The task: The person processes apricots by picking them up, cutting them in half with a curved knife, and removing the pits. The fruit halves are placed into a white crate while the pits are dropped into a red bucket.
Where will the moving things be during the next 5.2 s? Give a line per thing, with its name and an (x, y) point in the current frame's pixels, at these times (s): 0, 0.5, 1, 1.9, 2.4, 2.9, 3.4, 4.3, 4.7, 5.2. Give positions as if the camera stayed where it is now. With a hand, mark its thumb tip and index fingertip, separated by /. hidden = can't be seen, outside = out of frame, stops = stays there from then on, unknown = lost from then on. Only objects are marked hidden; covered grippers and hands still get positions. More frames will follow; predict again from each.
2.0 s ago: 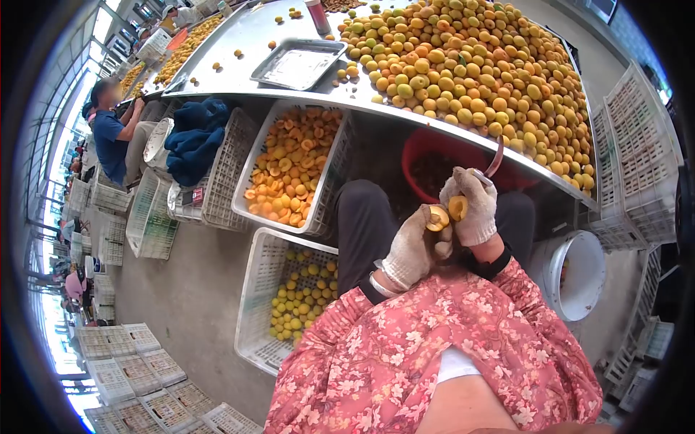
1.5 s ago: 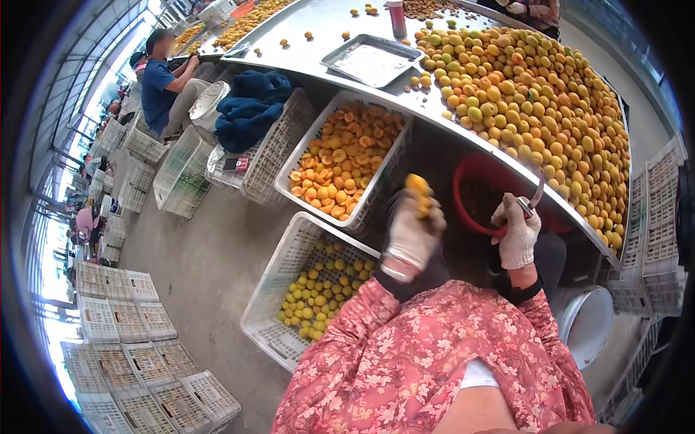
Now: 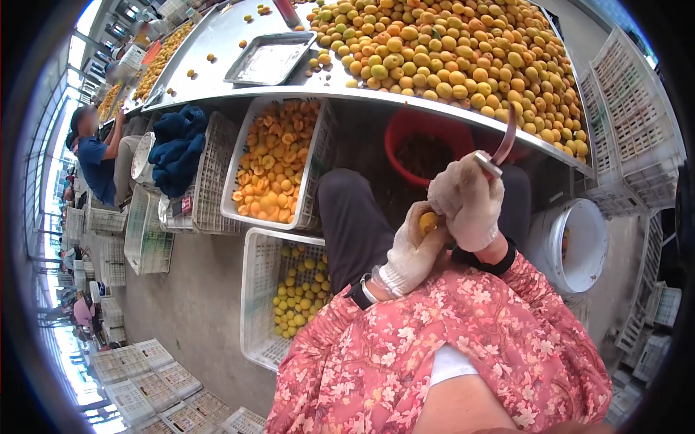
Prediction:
curved knife with red handle: (492, 164) (483, 159) (509, 145) (510, 44) (459, 66) (412, 51) (394, 70) (390, 82) (381, 95) (379, 97)
orange apricot with a dark spot: hidden hidden hidden hidden hidden (381, 58) (378, 69) (374, 88) (354, 75) (359, 75)
left hand: (441, 228)/(437, 206) (449, 240)/(443, 217) (435, 198)/(449, 219) (324, 78)/(320, 78) (355, 72)/(353, 62) (380, 62)/(383, 49) (381, 72)/(375, 62) (384, 90)/(373, 77) (351, 76)/(354, 69) (361, 77)/(359, 70)
right hand: (462, 164)/(464, 177) (476, 150)/(470, 174) (504, 135)/(492, 157) (524, 39)/(490, 39) (450, 66)/(447, 74) (411, 49)/(404, 60) (390, 76)/(391, 77) (388, 81)/(387, 99) (376, 101)/(377, 102) (370, 104)/(374, 102)

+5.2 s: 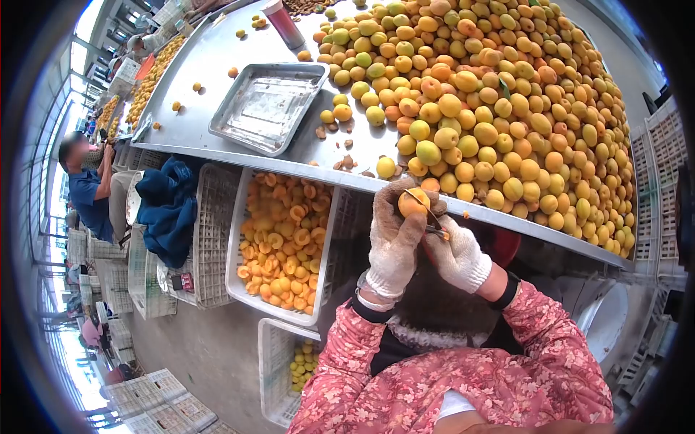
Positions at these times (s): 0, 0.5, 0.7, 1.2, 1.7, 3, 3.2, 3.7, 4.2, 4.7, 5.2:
curved knife with red handle: (437, 227) (435, 223) (432, 222) (434, 222) (435, 222) (438, 214) (434, 223) (441, 234) (464, 215) (470, 206) (465, 208)
orange apricot with a dark spot: (414, 203) (414, 197) (410, 199) (408, 200) (416, 202) (421, 209) (416, 212) (425, 223) (440, 211) (436, 212) (436, 222)
left hand: (420, 217)/(410, 184) (398, 196)/(421, 177) (392, 199)/(414, 173) (398, 208)/(409, 175) (390, 201)/(415, 179) (431, 209)/(431, 188) (429, 208)/(429, 196) (436, 223)/(439, 203) (442, 226)/(445, 189) (431, 211)/(436, 196) (424, 217)/(435, 212)
right hand: (424, 240)/(428, 234) (424, 234)/(430, 224) (422, 241)/(426, 227) (423, 239)/(424, 230) (423, 240)/(420, 227) (433, 233)/(431, 219) (429, 234)/(428, 218) (424, 247)/(433, 224) (455, 228)/(449, 197) (457, 221)/(449, 201) (441, 227)/(441, 218)

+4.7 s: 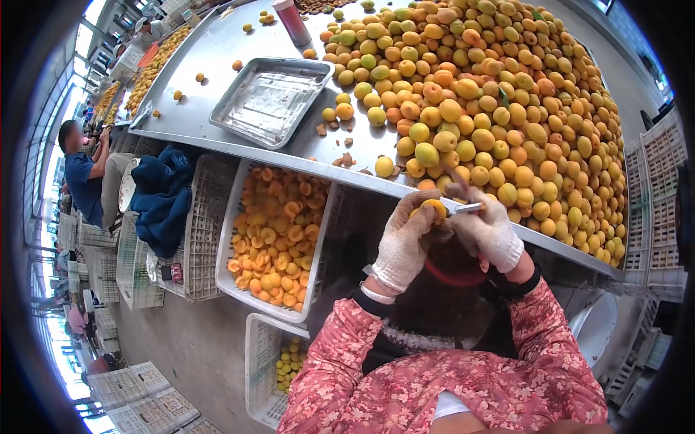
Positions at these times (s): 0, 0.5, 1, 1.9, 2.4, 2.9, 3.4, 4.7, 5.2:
curved knife with red handle: (467, 206) (462, 207) (459, 205) (529, 201) (514, 171) (516, 184) (472, 212) (511, 155) (478, 174)
orange apricot with a dark spot: (433, 210) (434, 220) (433, 225) (444, 234) (450, 244) (456, 246) (437, 220) hidden hidden
orange apricot: (344, 111) (344, 111) (344, 111) (344, 111) (344, 111) (344, 111) (344, 111) (350, 109) (388, 143)
left hand: (429, 209)/(434, 195) (422, 214)/(433, 210) (422, 215)/(432, 212) (460, 241)/(453, 213) (462, 258)/(463, 225) (468, 243)/(472, 234) (445, 220)/(443, 204) (351, 120)/(346, 104) (385, 153)/(385, 134)
right hand: (454, 220)/(446, 201) (439, 225)/(438, 217) (444, 216)/(441, 221) (503, 187)/(503, 171) (508, 158)/(497, 166) (505, 180)/(495, 190) (450, 236)/(456, 212) (514, 156)/(501, 169) (479, 181)/(468, 194)

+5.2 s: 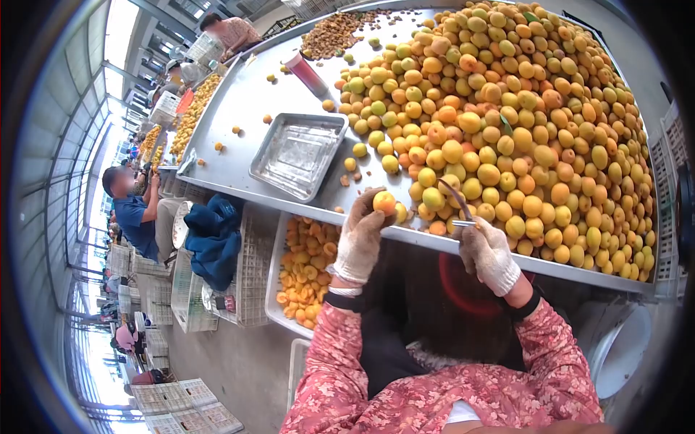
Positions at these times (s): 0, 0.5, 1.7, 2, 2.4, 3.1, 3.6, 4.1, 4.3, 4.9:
curved knife with red handle: (467, 221) (454, 238) (422, 265) (423, 271) (425, 273) (419, 269) (419, 267) (422, 268) (422, 269) (425, 262)
orange apricot: (383, 203) (433, 236) (381, 261) (380, 260) (385, 260) (390, 257) (376, 257) (379, 254) (382, 255) (391, 254)
left hand: (381, 213)/(384, 192) (434, 254)/(429, 218) (402, 271)/(390, 244) (400, 269)/(384, 243) (407, 269)/(386, 236) (376, 252)/(403, 233) (365, 254)/(392, 231) (365, 250)/(401, 235) (366, 246)/(407, 238) (391, 249)/(409, 235)
right hand: (466, 229)/(459, 241) (450, 251)/(450, 250) (424, 268)/(423, 296) (419, 285)/(424, 288) (417, 287)/(424, 287) (411, 286)/(417, 271) (413, 284)/(421, 279) (417, 280)/(424, 277) (418, 284)/(423, 280) (419, 274)/(420, 268)

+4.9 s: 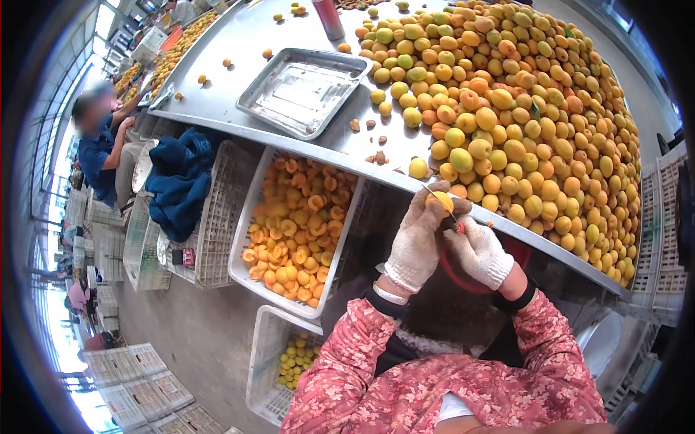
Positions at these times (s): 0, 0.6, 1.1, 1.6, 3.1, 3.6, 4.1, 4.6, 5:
curved knife with red handle: (456, 222) (461, 230) (477, 232) (487, 225) (564, 202) (544, 196) (574, 198) (551, 212) (547, 199)
orange apricot: (439, 203) (442, 215) (461, 218) (467, 218) (491, 247) (500, 256) (499, 252) (492, 254) (493, 262)
left hand: (433, 199)/(450, 188) (448, 212)/(451, 201) (467, 228)/(467, 199) (470, 228)/(474, 200) (500, 255)/(497, 230) (501, 265)/(509, 234) (509, 262)/(508, 237) (500, 263)/(499, 243) (499, 270)/(499, 251)
right hand: (449, 236)/(449, 230) (453, 242)/(446, 241) (467, 236)/(476, 202) (478, 235)/(477, 203) (554, 193)/(544, 197) (536, 185)/(529, 198) (561, 184)/(549, 188) (544, 193)/(536, 198) (540, 190)/(529, 198)

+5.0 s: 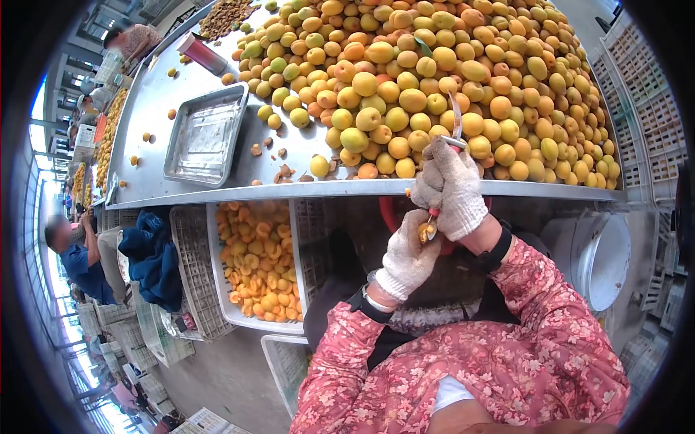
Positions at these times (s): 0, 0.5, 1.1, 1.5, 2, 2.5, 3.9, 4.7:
curved knife with red handle: (454, 143) (412, 198) (448, 137) (434, 143) (465, 124) (488, 109) (404, 193) (396, 239)
yellow-green apricot: (300, 117) (300, 117) (300, 117) (300, 117) (301, 109) hidden (375, 194) (375, 236)
left hand: (438, 236)/(429, 217) (428, 230)/(431, 214) (252, 203)/(247, 196) (279, 126)/(271, 106) (307, 113)/(296, 104) (304, 147)/(287, 134) (352, 191)/(380, 175) (347, 243)/(374, 224)
right hand: (440, 138)/(430, 153) (409, 223)/(408, 205) (433, 151)/(437, 152) (417, 160)/(420, 157) (445, 137)/(447, 133) (469, 113)/(471, 114) (396, 208)/(397, 198) (383, 250)/(387, 251)

